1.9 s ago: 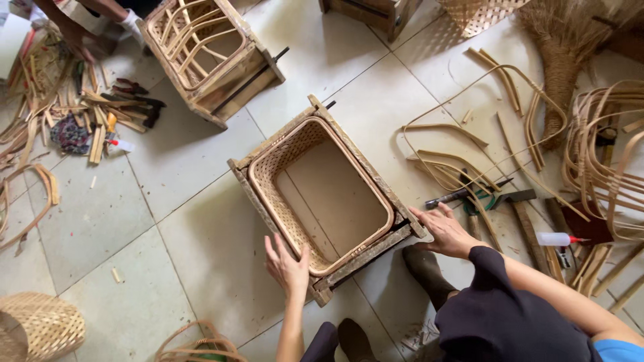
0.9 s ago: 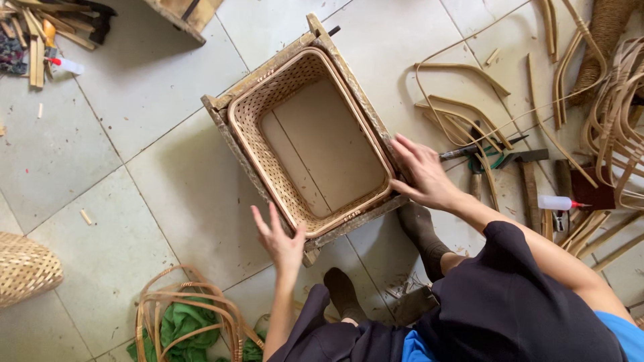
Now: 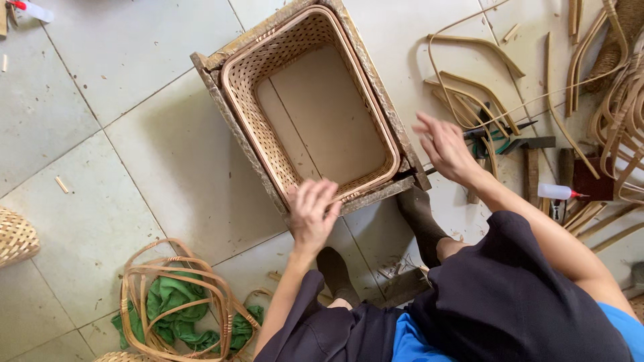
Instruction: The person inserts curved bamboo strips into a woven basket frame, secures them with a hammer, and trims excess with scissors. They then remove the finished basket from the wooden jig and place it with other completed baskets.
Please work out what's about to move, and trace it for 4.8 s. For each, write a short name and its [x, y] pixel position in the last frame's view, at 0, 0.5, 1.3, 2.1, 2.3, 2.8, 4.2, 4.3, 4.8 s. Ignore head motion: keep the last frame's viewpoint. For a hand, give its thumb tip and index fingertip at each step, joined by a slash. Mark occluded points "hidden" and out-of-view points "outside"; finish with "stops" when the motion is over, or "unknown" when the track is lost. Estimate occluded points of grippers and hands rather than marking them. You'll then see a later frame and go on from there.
left hand: [339, 201]/[333, 184] [349, 202]/[346, 188] [290, 189]/[254, 161] [290, 187]/[260, 159] [284, 182]/[253, 157] [290, 189]/[257, 165] [278, 182]/[253, 153] [279, 182]/[254, 154] [286, 189]/[255, 174]
right hand: [420, 139]/[418, 113] [422, 196]/[418, 157] [383, 150]/[382, 104] [397, 126]/[368, 101] [390, 123]/[362, 103] [396, 132]/[377, 104] [385, 121]/[376, 76] [381, 124]/[377, 83] [423, 140]/[422, 140]

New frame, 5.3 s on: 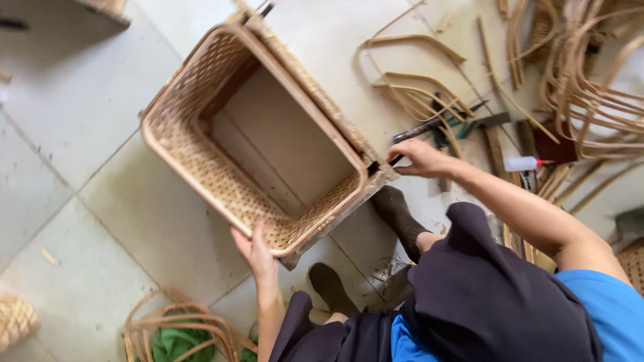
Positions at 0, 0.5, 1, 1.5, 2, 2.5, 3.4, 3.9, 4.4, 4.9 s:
rectangular woven bamboo basket: [257, 141] [243, 154] [251, 148] [264, 139] [267, 140] [266, 133] [263, 139] [224, 131] [217, 95] [193, 57]
left hand: [259, 223]/[240, 212] [250, 234]/[224, 220] [254, 229]/[238, 217] [299, 246]/[264, 232] [302, 244]/[268, 229] [251, 199]/[214, 184] [255, 211]/[216, 192] [207, 210]/[147, 203] [81, 225]/[109, 162] [199, 178]/[151, 138]
right hand: [396, 170]/[390, 161] [392, 164]/[380, 155] [395, 190]/[377, 150] [340, 215]/[315, 208] [343, 212]/[320, 205] [343, 123]/[327, 85] [351, 130]/[328, 89] [351, 91]/[339, 53] [365, 21]/[315, 4] [342, 82]/[321, 29]

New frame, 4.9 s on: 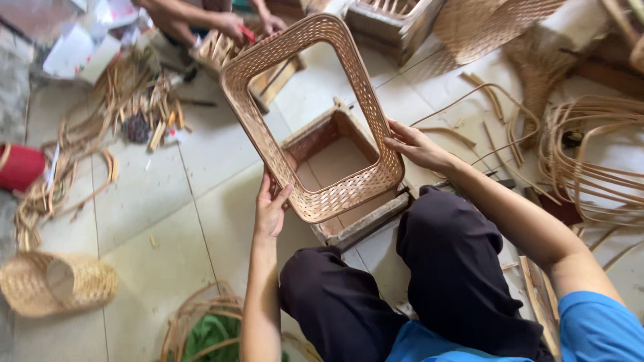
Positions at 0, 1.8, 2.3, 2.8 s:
rectangular woven bamboo basket: [312, 121] outside hidden hidden
left hand: [290, 188]/[273, 162] [411, 163]/[419, 144] [424, 221]/[448, 216] [395, 218]/[416, 214]
right hand: [386, 141]/[378, 117] outside unknown

